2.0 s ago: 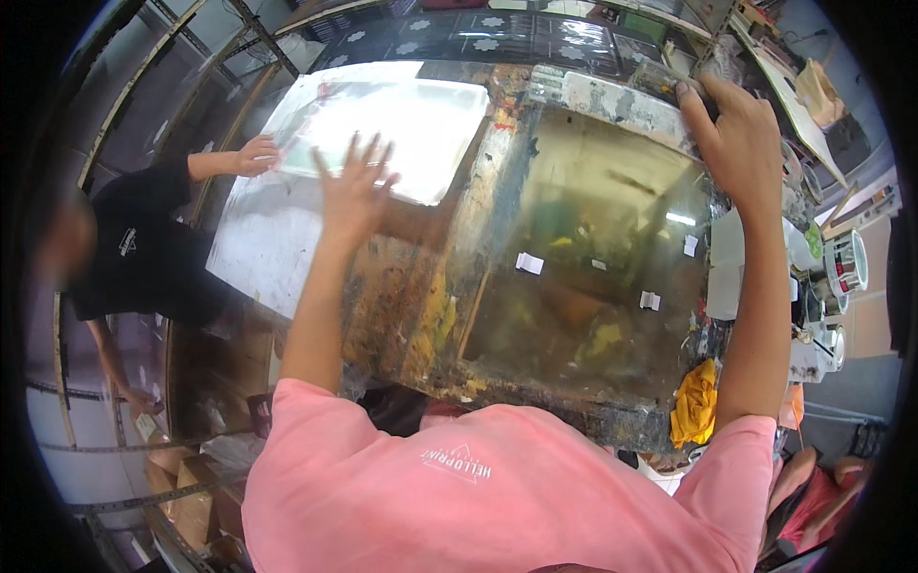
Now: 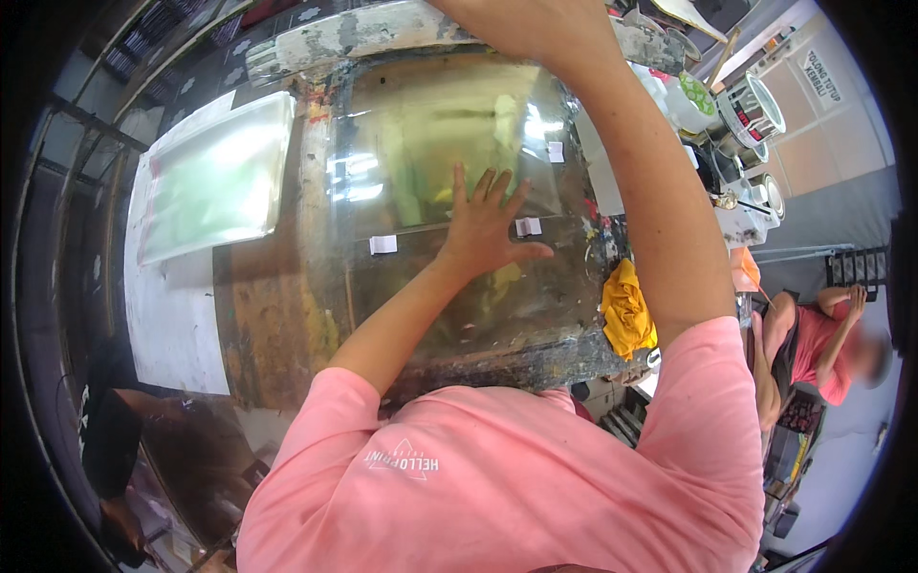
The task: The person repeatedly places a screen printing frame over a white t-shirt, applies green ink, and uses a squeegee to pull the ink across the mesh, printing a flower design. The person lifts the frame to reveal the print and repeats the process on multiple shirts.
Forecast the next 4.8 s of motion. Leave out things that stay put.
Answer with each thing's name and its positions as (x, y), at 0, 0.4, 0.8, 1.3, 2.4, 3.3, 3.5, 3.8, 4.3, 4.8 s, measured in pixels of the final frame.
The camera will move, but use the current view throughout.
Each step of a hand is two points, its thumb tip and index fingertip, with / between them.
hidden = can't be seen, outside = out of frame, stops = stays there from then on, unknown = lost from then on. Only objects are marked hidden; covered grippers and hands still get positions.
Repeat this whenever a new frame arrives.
screen printing frame with green mesh: (459, 26) (454, 110) (453, 136) (453, 135) (453, 134) (457, 142) (452, 138) (455, 133) (455, 136) (457, 97)
wooden squeegee: hidden (447, 137) (457, 189) (465, 223) (448, 151) (452, 161) (439, 99) (433, 61) (454, 159) (457, 98)
clear plastic sheet: (448, 150) hidden hidden hidden hidden hidden hidden hidden hidden (445, 177)
left hand: (547, 256)/(524, 181) (391, 204)/(350, 166) (418, 261)/(354, 210) (415, 267)/(356, 213) (415, 266)/(350, 211) (411, 272)/(358, 223) (411, 270)/(352, 217) (412, 265)/(346, 213) (411, 258)/(348, 210) (354, 154)/(303, 132)
right hand: outside (454, 144)/(463, 97) (466, 198)/(471, 184) (470, 235)/(472, 214) (451, 163)/(456, 144) (454, 169)/(457, 152) (439, 112)/(446, 97) (427, 72)/(442, 61) (455, 172)/(463, 152) (458, 109)/(480, 87)

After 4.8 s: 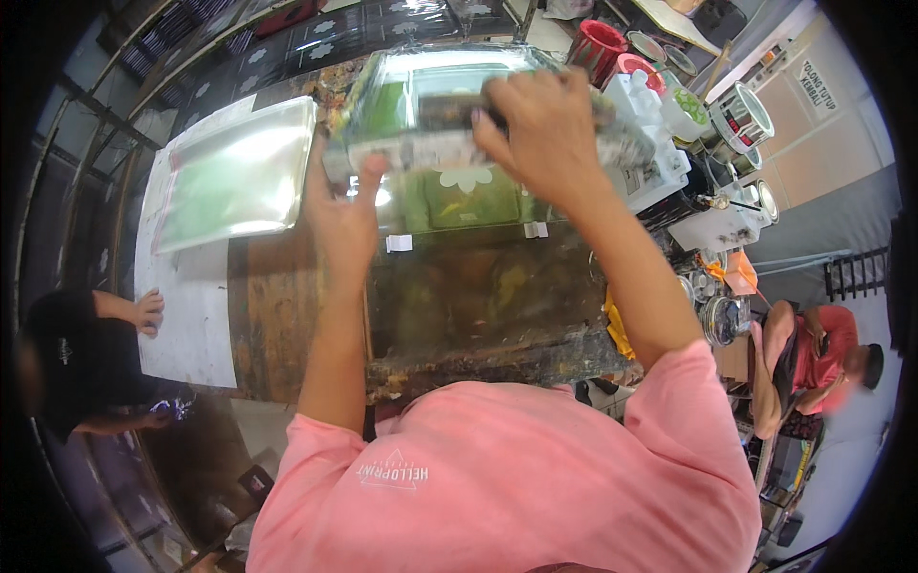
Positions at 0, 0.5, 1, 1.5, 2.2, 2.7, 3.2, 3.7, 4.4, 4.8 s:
screen printing frame with green mesh: (473, 112) (455, 58) (458, 55) (419, 55) (429, 60) (451, 45) (473, 43) (459, 51) (451, 53) (450, 49)
wooden squeegee: (473, 112) (468, 23) (451, 13) (462, 10) (462, 16) hidden hidden hidden hidden hidden
clear plastic sheet: (462, 183) (457, 164) (425, 139) (231, 229) (190, 451) (190, 451) (190, 451) hidden hidden hidden
clear plastic sheet: hidden hidden hidden hidden (227, 183) (398, 155) (461, 160) (455, 160) (446, 162) (447, 161)
left hand: (378, 160)/(329, 139) (374, 225)/(362, 220) (283, 165)/(280, 163) (143, 263)/(141, 263) (247, 208)/(245, 195) (459, 211)/(439, 183) (540, 257)/(514, 186) (541, 261)/(516, 197) (541, 246)/(516, 185) (537, 256)/(504, 187)
right hand: (475, 121)/(494, 103) (463, 15)/(503, 26) (460, 8)/(496, 15) (474, 10)/outside (471, 17)/(495, 2) (457, 6)/(496, 12) outside/(501, 13) (460, 1)/(497, 12) (471, 5)/(507, 10) (472, 11)/(502, 9)

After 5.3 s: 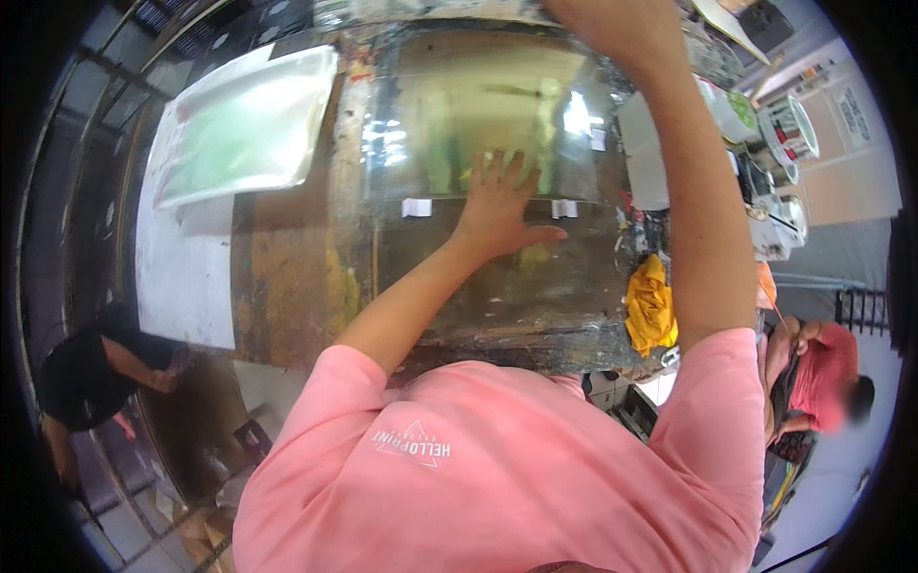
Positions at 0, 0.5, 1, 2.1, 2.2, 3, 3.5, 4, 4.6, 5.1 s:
screen printing frame with green mesh: (495, 9) (512, 84) (503, 118) (502, 115) (506, 113) (506, 8) outside (505, 10) (502, 14) (504, 1)
wooden squeegee: hidden (512, 84) (499, 203) (492, 119) (497, 159) outside outside outside outside outside
clear plastic sheet: (480, 126) (495, 163) hidden hidden hidden (504, 117) (551, 14) (217, 136) (67, 408) (67, 408)
clear plastic sheet: hidden hidden hidden hidden hidden hidden hidden hidden (234, 131) (269, 115)
left hand: (560, 237)/(536, 166) (426, 131)/(385, 100) (443, 239)/(393, 189) (443, 231)/(384, 176) (442, 227)/(384, 175) (393, 189)/(363, 174) (363, 91)/(357, 115) (161, 179)/(165, 186) (288, 170)/(276, 147) (309, 130)/(315, 121)
right hand: outside (508, 90)/(534, 64) (499, 218)/(509, 197) (485, 133)/(502, 120) (492, 168)/(510, 152) outside outside outside outside outside

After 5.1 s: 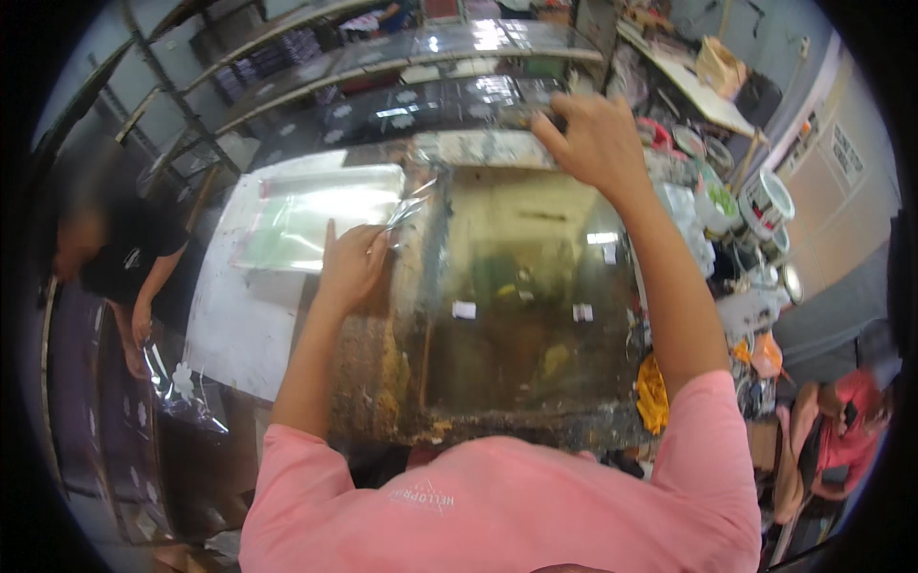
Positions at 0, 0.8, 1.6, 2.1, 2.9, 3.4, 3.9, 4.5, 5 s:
screen printing frame with green mesh: (531, 149) (545, 142) (524, 188) (532, 236) (531, 232) (532, 229) (527, 177) (531, 142) (519, 154)
wooden squeegee: (538, 119) hidden (539, 164) (526, 307) (515, 185) (528, 292) (537, 166) (537, 110) (537, 121)
clear plastic sheet: (351, 218) (521, 246) (518, 256) hidden hidden hidden (516, 242) (520, 230) (314, 235)
left hand: (382, 236)/(384, 230) (594, 345)/(575, 280) (481, 236)/(443, 208) (484, 337)/(441, 292) (484, 337)/(438, 284) (481, 323)/(440, 279) (462, 271)/(412, 243) (452, 227)/(450, 233) (248, 260)/(251, 263)
right hand: (536, 119)/(563, 123) (532, 100)/(562, 115) (532, 172)/(555, 142) (526, 317)/(534, 301) (512, 190)/(524, 183) (527, 299)/(544, 286) (538, 168)/(559, 161) (538, 114)/(561, 111) (542, 123)/(568, 124)

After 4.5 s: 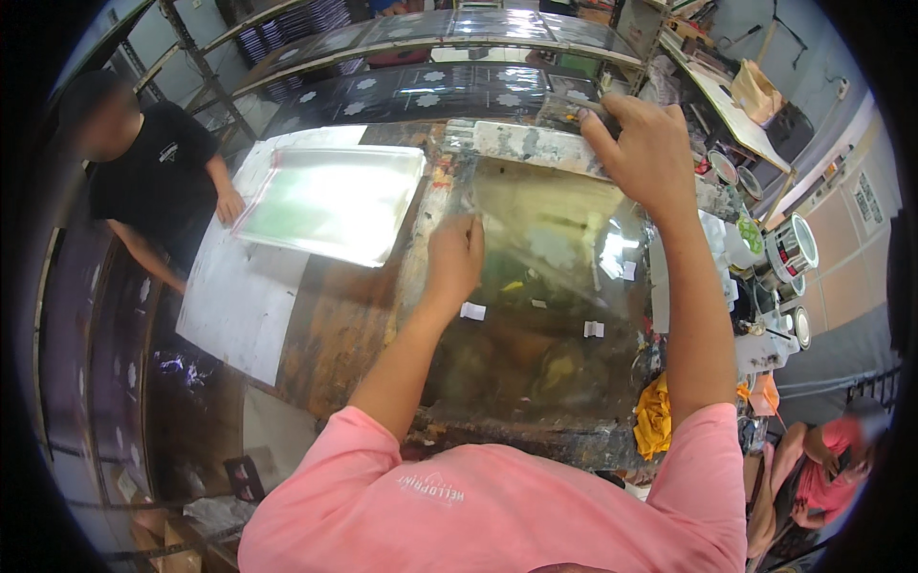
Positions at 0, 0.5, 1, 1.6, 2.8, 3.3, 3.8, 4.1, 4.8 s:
screen printing frame with green mesh: (574, 149) (558, 159) (555, 156) (587, 166) (588, 157) (559, 191) (555, 239) (552, 244) (550, 237)
wooden squeegee: (585, 116) (583, 127) (584, 125) (571, 124) hidden (575, 165) (541, 308) (537, 275) (543, 196)
clear plastic sheet: (552, 246) (325, 225) (223, 361) (223, 361) (223, 361) hidden hidden hidden hidden
clear plastic sheet: hidden hidden hidden (340, 205) (540, 251) (537, 262) hidden hidden hidden
left hand: (473, 223)/(470, 229) (253, 232)/(256, 234) (300, 240)/(275, 221) (348, 214)/(350, 209) (591, 359)/(583, 291) (512, 240)/(474, 199) (489, 332)/(454, 282) (486, 344)/(453, 290) (488, 342)/(448, 280)
right hand: (586, 121)/(610, 121) (589, 131)/(614, 136) (591, 129)/(618, 133) (571, 123)/(597, 126) (580, 110)/(608, 126) (579, 161)/(607, 157) (543, 321)/(554, 308) (537, 290)/(551, 280) (541, 206)/(555, 200)

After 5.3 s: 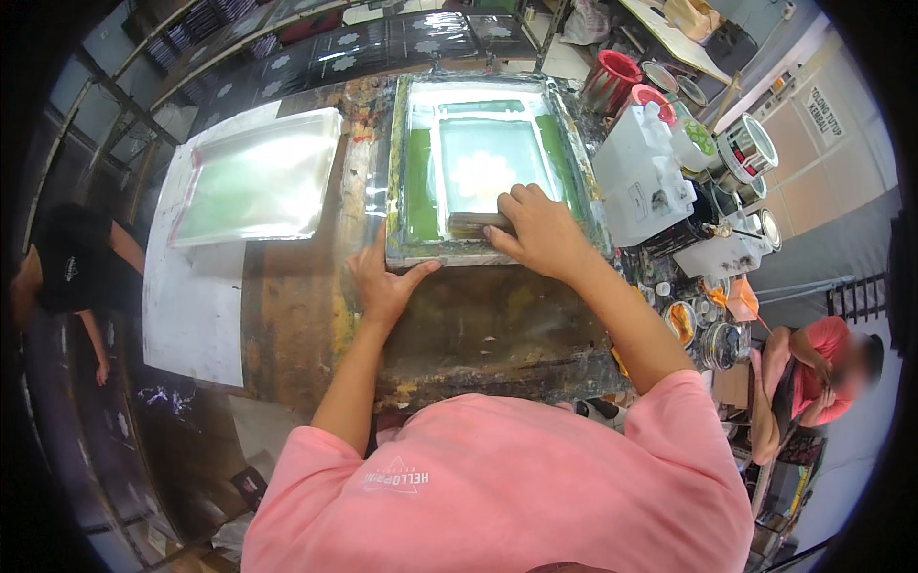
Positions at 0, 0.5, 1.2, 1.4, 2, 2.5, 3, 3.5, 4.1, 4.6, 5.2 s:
screen printing frame with green mesh: (491, 168) (486, 101) (481, 78) (464, 78) (463, 87) (473, 92) (486, 86) (504, 79) (486, 81) (484, 87) (484, 169)
wooden squeegee: (488, 225) (485, 64) (490, 35) (490, 34) (495, 52) (490, 54) (490, 46) hidden hidden hidden (482, 232)
clear plastic sheet: hidden (482, 179) (443, 154) (342, 185) (125, 292) (125, 292) (125, 292) hidden hidden hidden hidden
clear plastic sheet: hidden hidden hidden hidden hidden (254, 182) (448, 180) (482, 180) (477, 184) (471, 185) hidden
left hand: (435, 263)/(380, 222) (402, 227)/(360, 201) (323, 178)/(278, 151) (232, 197)/(201, 182) (251, 210)/(244, 183) (264, 195)/(269, 186) (517, 263)/(492, 204) (559, 286)/(538, 215) (560, 286)/(542, 217) (548, 256)/(517, 201) (443, 276)/(389, 229)
right hand: (491, 233)/(508, 212) (491, 66)/(523, 63) (494, 41)/(526, 37) (495, 45)/(525, 38) (504, 52)/(541, 55) (496, 55)/(523, 46) (491, 44)/(530, 55) (495, 32)/(535, 49) (497, 36)/(532, 51) (497, 44)/(530, 46) (492, 244)/(500, 225)

